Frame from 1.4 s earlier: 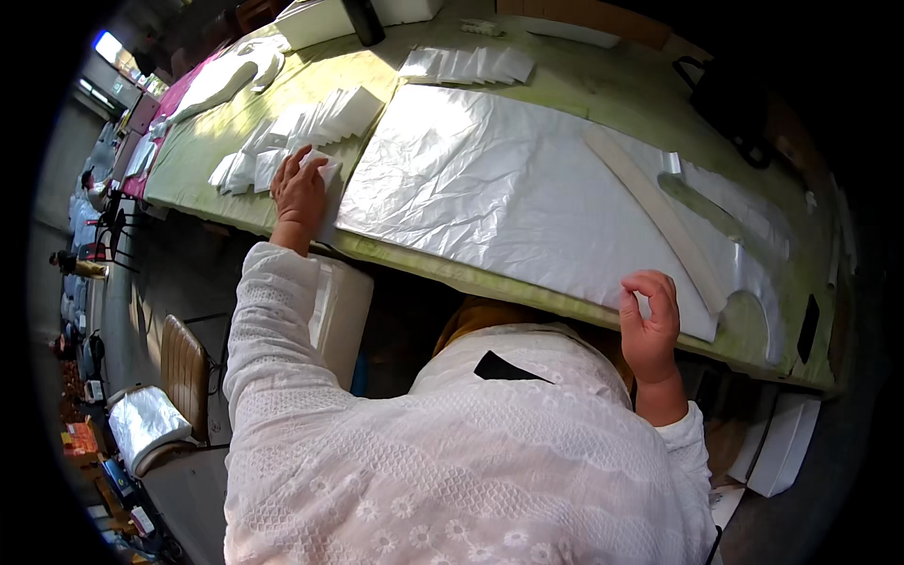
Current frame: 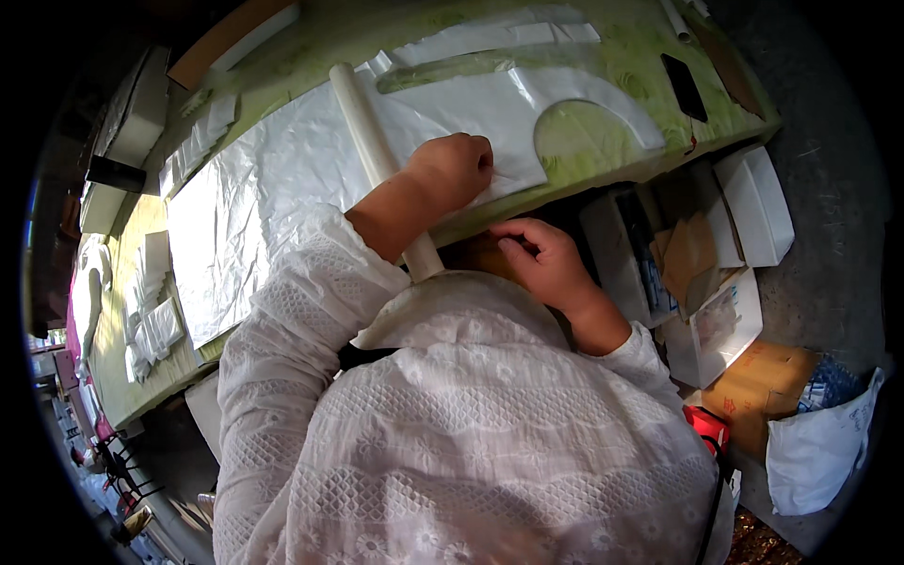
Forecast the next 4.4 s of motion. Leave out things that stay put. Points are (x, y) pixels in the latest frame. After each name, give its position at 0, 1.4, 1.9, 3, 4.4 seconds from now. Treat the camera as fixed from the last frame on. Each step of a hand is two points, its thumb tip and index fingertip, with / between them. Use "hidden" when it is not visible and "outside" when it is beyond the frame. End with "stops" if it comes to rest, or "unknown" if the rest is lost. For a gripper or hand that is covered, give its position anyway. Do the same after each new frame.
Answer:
long white tube: (379, 162) (379, 162) (324, 196) (289, 215) (182, 277)
thin translucent plastic bag: (332, 191) (300, 196) (278, 204) (247, 229) (186, 255)
left hand: (486, 178)/(482, 167) (353, 203)/(345, 165) (350, 191)/(348, 142) (284, 262)/(281, 244) (203, 260)/(167, 259)
right hand: (504, 245)/(495, 230) (450, 182)/(441, 164) (373, 263)/(357, 246) (300, 268)/(286, 238) (392, 282)/(378, 279)

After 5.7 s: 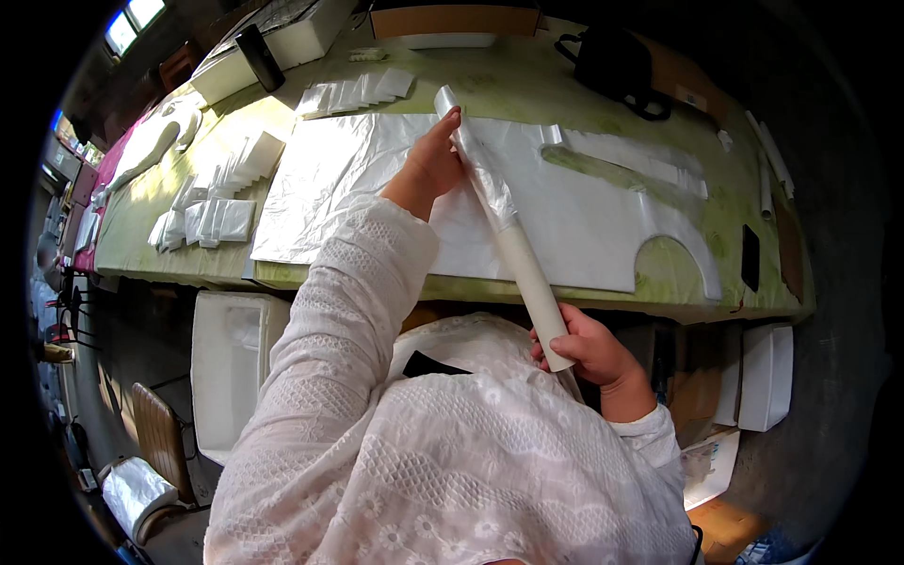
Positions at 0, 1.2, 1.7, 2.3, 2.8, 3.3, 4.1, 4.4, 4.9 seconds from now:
long white tube: (513, 246) (549, 183) stops
thin translucent plastic bag: (473, 158) (446, 224) (467, 248) (477, 207) (474, 213) (465, 256) (461, 247) stops
left hand: (457, 113)/(462, 120) (427, 300)/(434, 293) (427, 364)/(460, 305) (461, 250)/(452, 208) (493, 278)/(492, 214) (464, 306)/(479, 253) (444, 254)/(437, 253) (443, 247)/(434, 241) (468, 282)/(463, 240)
right hand: (552, 338)/(535, 309) (589, 246)/(600, 213) (485, 291)/(464, 265) (488, 224)/(492, 229) (492, 235)/(506, 210) (494, 286)/(493, 257) (481, 249)/(488, 247) (477, 240)/(489, 242) (479, 239)/(473, 209)

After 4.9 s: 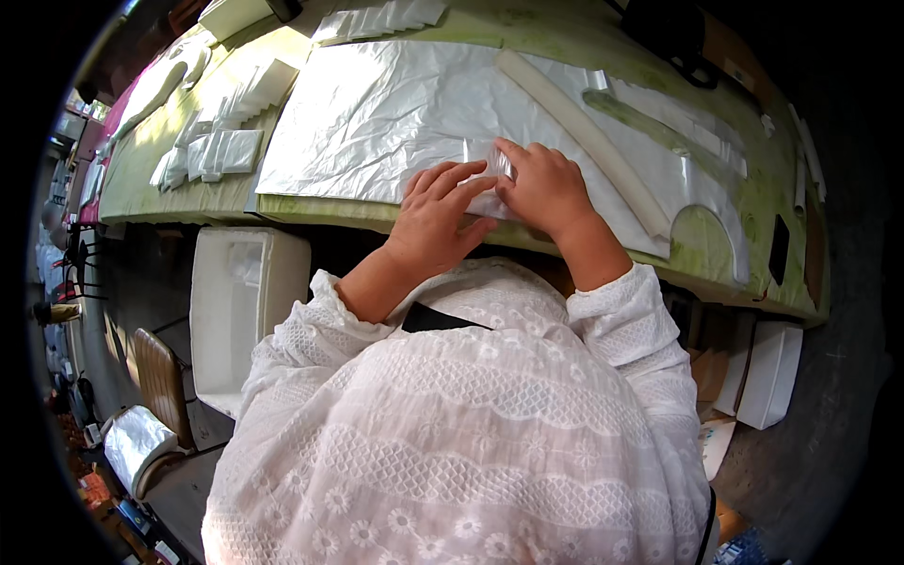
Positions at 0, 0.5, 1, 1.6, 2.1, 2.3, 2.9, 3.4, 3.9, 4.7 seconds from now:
long white tube: (592, 136) (592, 136) (592, 136) (592, 136) (572, 169) (553, 177) (536, 171) stops
thin translucent plastic bag: (487, 177) (462, 253) (263, 148) (248, 149) (250, 141) stops
left hand: (492, 223)/(490, 176) (462, 239)/(470, 237) (254, 144)/(260, 134) (259, 152)/(262, 140) (394, 129)/(402, 97) (557, 202)/(572, 166) (627, 219)/(624, 210) (626, 215)/(621, 210) (625, 219)/(617, 211) (600, 96)/(594, 101)
right hand: (506, 178)/(502, 145) (479, 234)/(480, 206) (498, 214)/(496, 206) (609, 198)/(613, 173) (563, 252)/(596, 203) (549, 266)/(579, 216) (611, 276)/(612, 264) (682, 231)/(697, 215) (654, 267)/(666, 252) (594, 180)/(633, 132)

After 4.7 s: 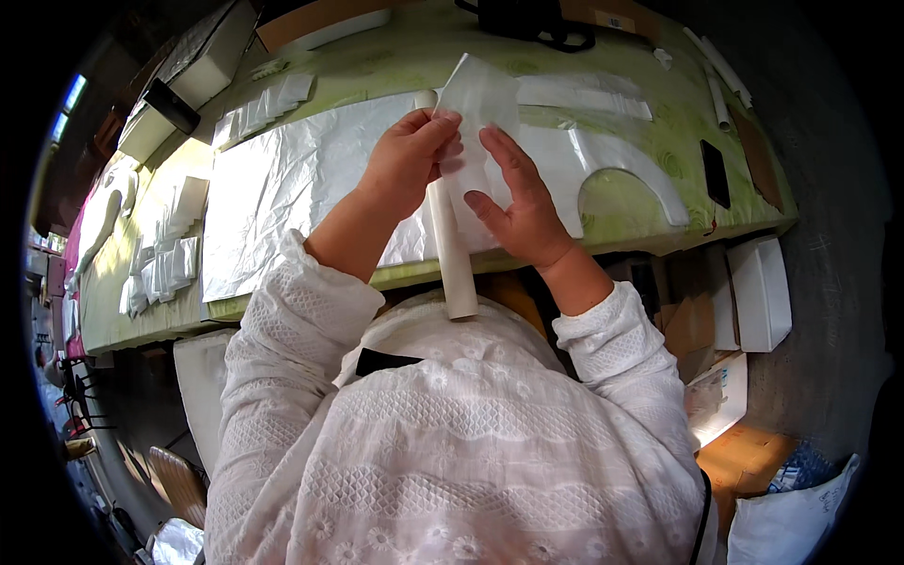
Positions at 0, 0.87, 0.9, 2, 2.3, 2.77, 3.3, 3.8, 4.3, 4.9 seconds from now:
long white tube: (442, 206) (442, 206) (433, 202) (378, 213) (363, 207) (277, 219) (241, 224) (251, 212) (380, 187) (464, 241)
thin translucent plastic bag: (388, 184) (346, 188) (345, 187) (312, 200) (300, 201) (281, 202) (250, 199) (254, 176) (379, 148) (385, 143)
left hand: (447, 113)/(451, 118) (403, 219)/(399, 167) (401, 216)/(400, 164) (336, 219)/(316, 201) (381, 195)/(396, 184) (308, 249)/(300, 218) (277, 220)/(240, 194) (250, 188)/(221, 168) (380, 157)/(342, 129) (341, 116)/(342, 109)
right hand: (474, 192)/(492, 132) (442, 258)/(432, 234) (432, 264)/(421, 242) (347, 220)/(330, 186) (337, 234)/(326, 221) (379, 297)/(363, 292) (392, 294)/(378, 289) (388, 285)/(371, 266) (390, 276)/(417, 211) (542, 360)/(535, 298)

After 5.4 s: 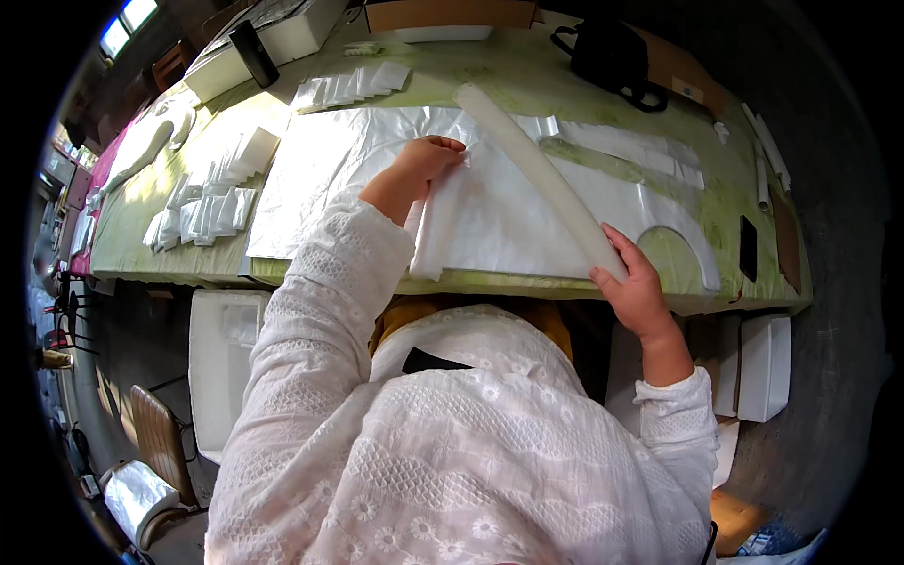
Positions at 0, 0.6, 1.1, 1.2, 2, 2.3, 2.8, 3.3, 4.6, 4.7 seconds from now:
thin translucent plastic bag: (439, 205) (455, 220) (466, 239) (469, 240) (481, 223) (473, 207) (477, 212) (492, 274) (494, 246) (493, 246)
left hand: (460, 157)/(461, 151) (457, 306)/(464, 298) (465, 340)/(482, 313) (466, 343)/(486, 311) (468, 271)/(460, 214) (461, 250)/(451, 203) (494, 268)/(492, 209) (460, 289)/(492, 249) (485, 258)/(489, 221) (495, 268)/(499, 224)
right hand: (592, 276)/(605, 230) (567, 238)/(565, 193) (491, 240)/(475, 213) (500, 263)/(473, 238) (491, 249)/(494, 248) (489, 226)/(499, 218) (491, 227)/(500, 204) (523, 290)/(519, 272) (506, 251)/(515, 248) (506, 250)/(512, 234)

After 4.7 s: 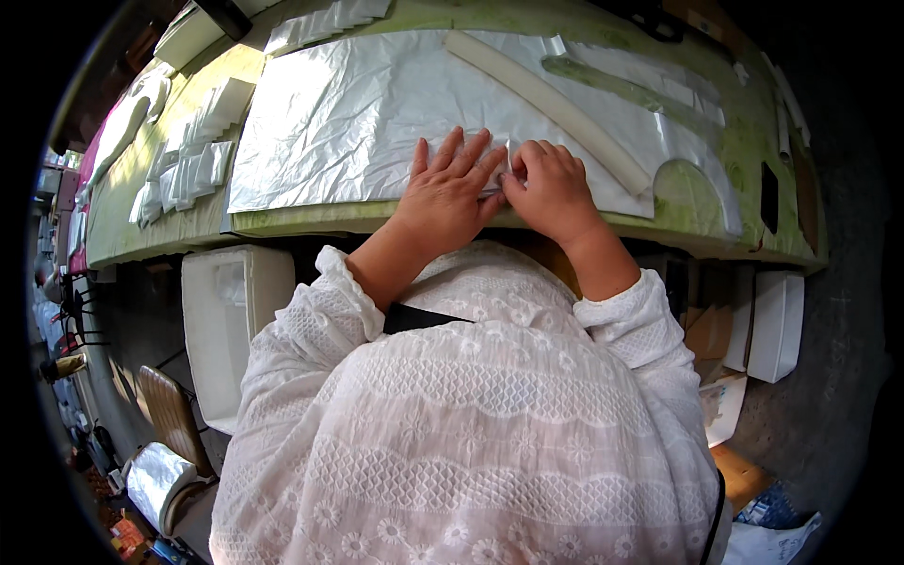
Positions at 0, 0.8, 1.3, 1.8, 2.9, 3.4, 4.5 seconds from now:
thin translucent plastic bag: (492, 169) (460, 236) (259, 151) (224, 168) (217, 159) stops
thin translucent plastic bag: hidden hidden hidden (423, 116) (464, 130) (471, 126) (402, 115)
left hand: (498, 198)/(500, 149) (459, 224)/(471, 218) (246, 152)/(253, 141) (230, 164)/(231, 152) (604, 194)/(602, 180) (610, 163)/(602, 151) (470, 125)/(473, 111)
right hand: (509, 177)/(516, 160) (480, 216)/(475, 185) (484, 204)/(480, 189) (567, 166)/(564, 142) (591, 238)/(589, 225) (630, 170)/(640, 142) (527, 199)/(525, 178)

